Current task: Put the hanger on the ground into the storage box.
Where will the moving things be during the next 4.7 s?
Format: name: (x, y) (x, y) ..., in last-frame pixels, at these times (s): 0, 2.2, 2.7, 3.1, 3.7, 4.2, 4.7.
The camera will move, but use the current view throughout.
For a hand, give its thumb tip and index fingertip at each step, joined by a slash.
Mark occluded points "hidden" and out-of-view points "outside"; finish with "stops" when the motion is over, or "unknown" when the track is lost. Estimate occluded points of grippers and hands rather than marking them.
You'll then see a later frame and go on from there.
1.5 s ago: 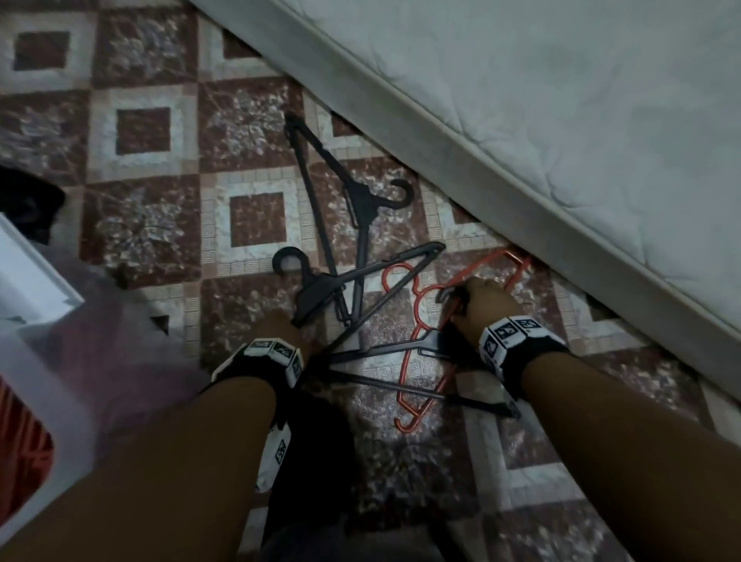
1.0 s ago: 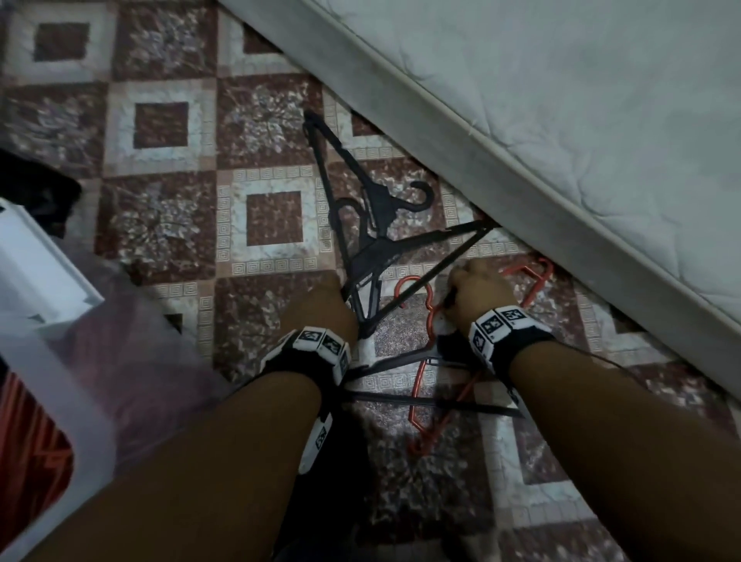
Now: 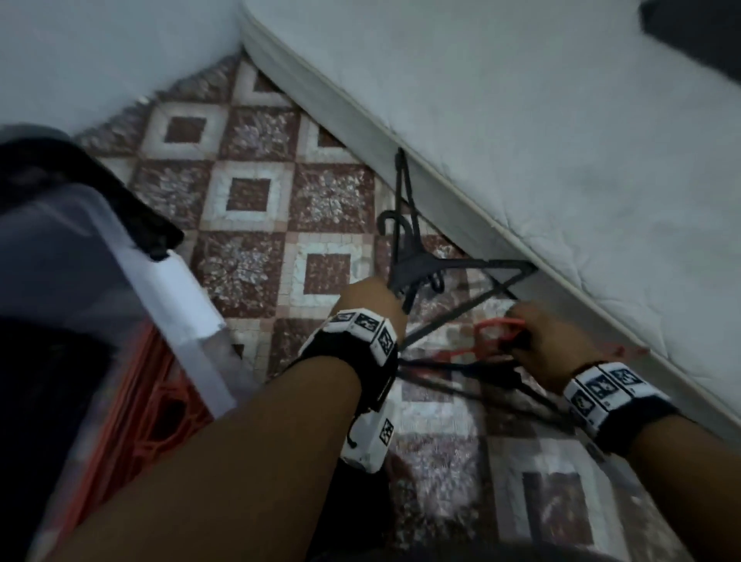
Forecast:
black plastic hanger: (440, 284) outside hidden outside outside outside outside
black plastic hanger: (411, 226) hidden hidden hidden hidden outside outside
black plastic hanger: (486, 388) outside outside outside hidden hidden hidden
red plastic hanger: (515, 350) (44, 463) stops
left hand: (385, 298)/(380, 306) outside unknown
right hand: (505, 345)/(506, 329) outside outside unknown

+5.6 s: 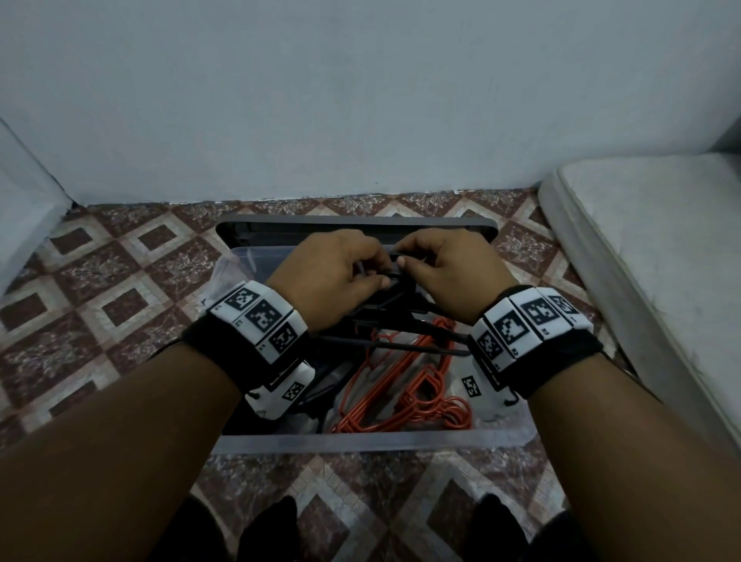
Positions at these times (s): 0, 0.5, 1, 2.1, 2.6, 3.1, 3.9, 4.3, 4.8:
black plastic hanger: (411, 319) (409, 323) (392, 319) (452, 293) (454, 292) (455, 290) (429, 310) (453, 288) (477, 277)
black plastic hanger: (365, 322) (380, 320) (380, 322) hidden hidden hidden hidden hidden hidden
black plastic hanger: hidden hidden hidden hidden hidden hidden (376, 306) (406, 277) (396, 251)
left hand: (389, 278)/(389, 270) (390, 270)/(391, 261) (392, 266)/(385, 242) (295, 312)/(276, 320) unknown
right hand: (401, 256)/(393, 252) (403, 257)/(392, 258) (396, 266)/(392, 248) (447, 245)/(440, 227) (454, 242)/(449, 227) (457, 242)/(450, 228) (395, 265)/(395, 261) (435, 222)/(434, 226) (477, 213)/(472, 210)

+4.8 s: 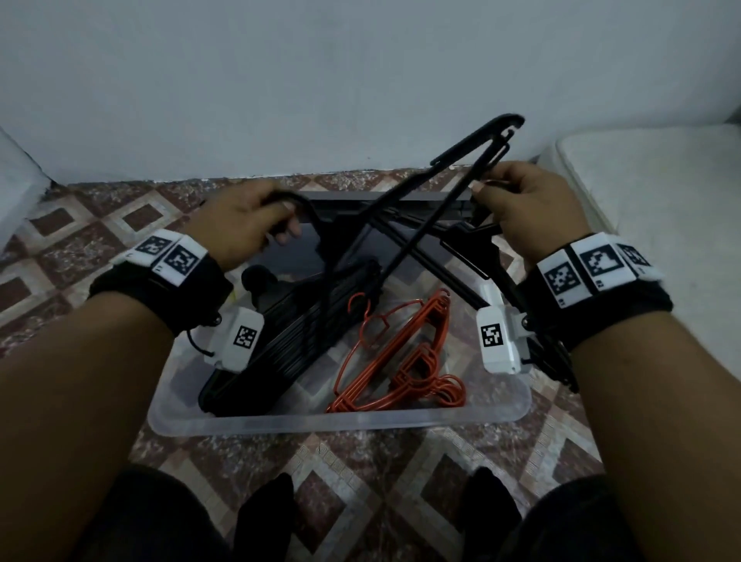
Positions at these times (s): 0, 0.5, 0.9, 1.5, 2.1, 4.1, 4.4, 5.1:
black plastic hanger: (472, 253) (463, 257) (412, 293) (405, 274) (396, 236) hidden (293, 302) (299, 302)
black plastic hanger: (388, 226) (273, 252) (374, 288) hidden hidden hidden hidden hidden
left hand: (288, 205)/(300, 209) (243, 183)/(258, 181) (381, 251)/(394, 240) (379, 289)/(374, 238) (358, 233)/(347, 230) unknown
right hand: (473, 185)/(468, 182) (463, 191)/(454, 187) (398, 235)/(396, 214) (425, 215)/(397, 191) (439, 241)/(427, 223) unknown

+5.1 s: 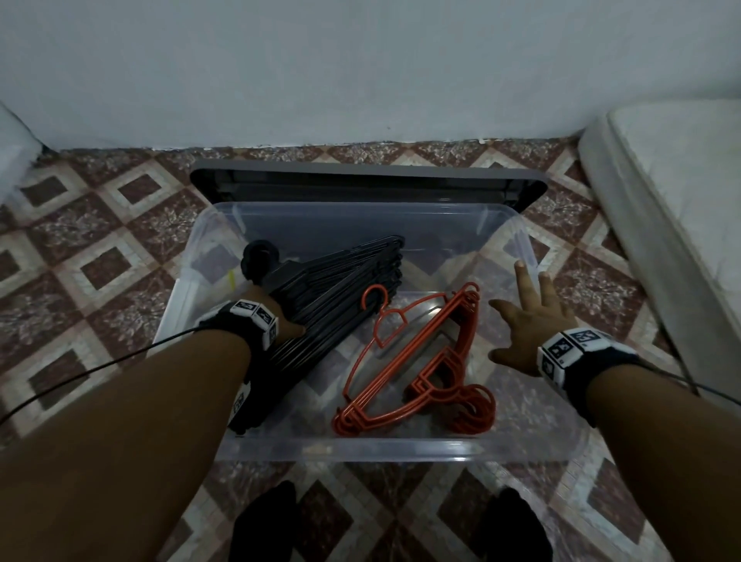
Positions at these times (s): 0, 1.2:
left hand: (305, 327)/(265, 310) (384, 337)/(376, 338)

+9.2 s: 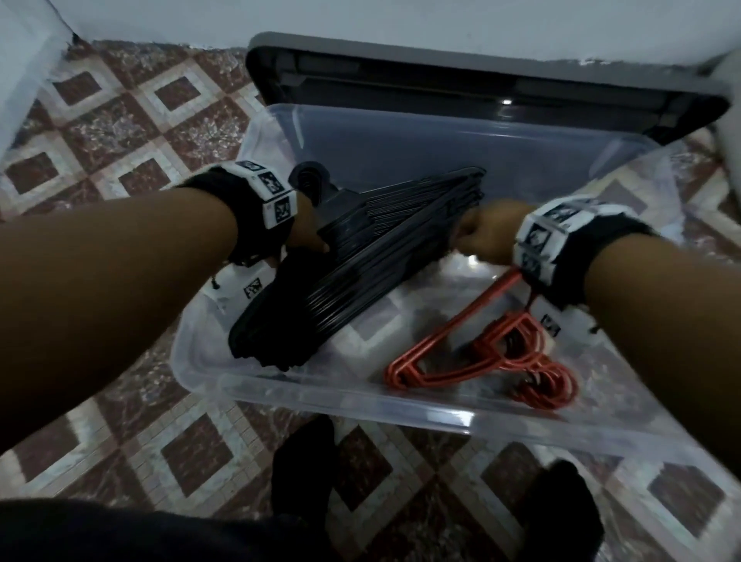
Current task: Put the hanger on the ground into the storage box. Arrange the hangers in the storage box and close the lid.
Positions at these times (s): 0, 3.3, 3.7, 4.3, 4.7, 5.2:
gray storage box lid: (486, 87) hidden hidden (442, 268) (442, 268) (474, 242)

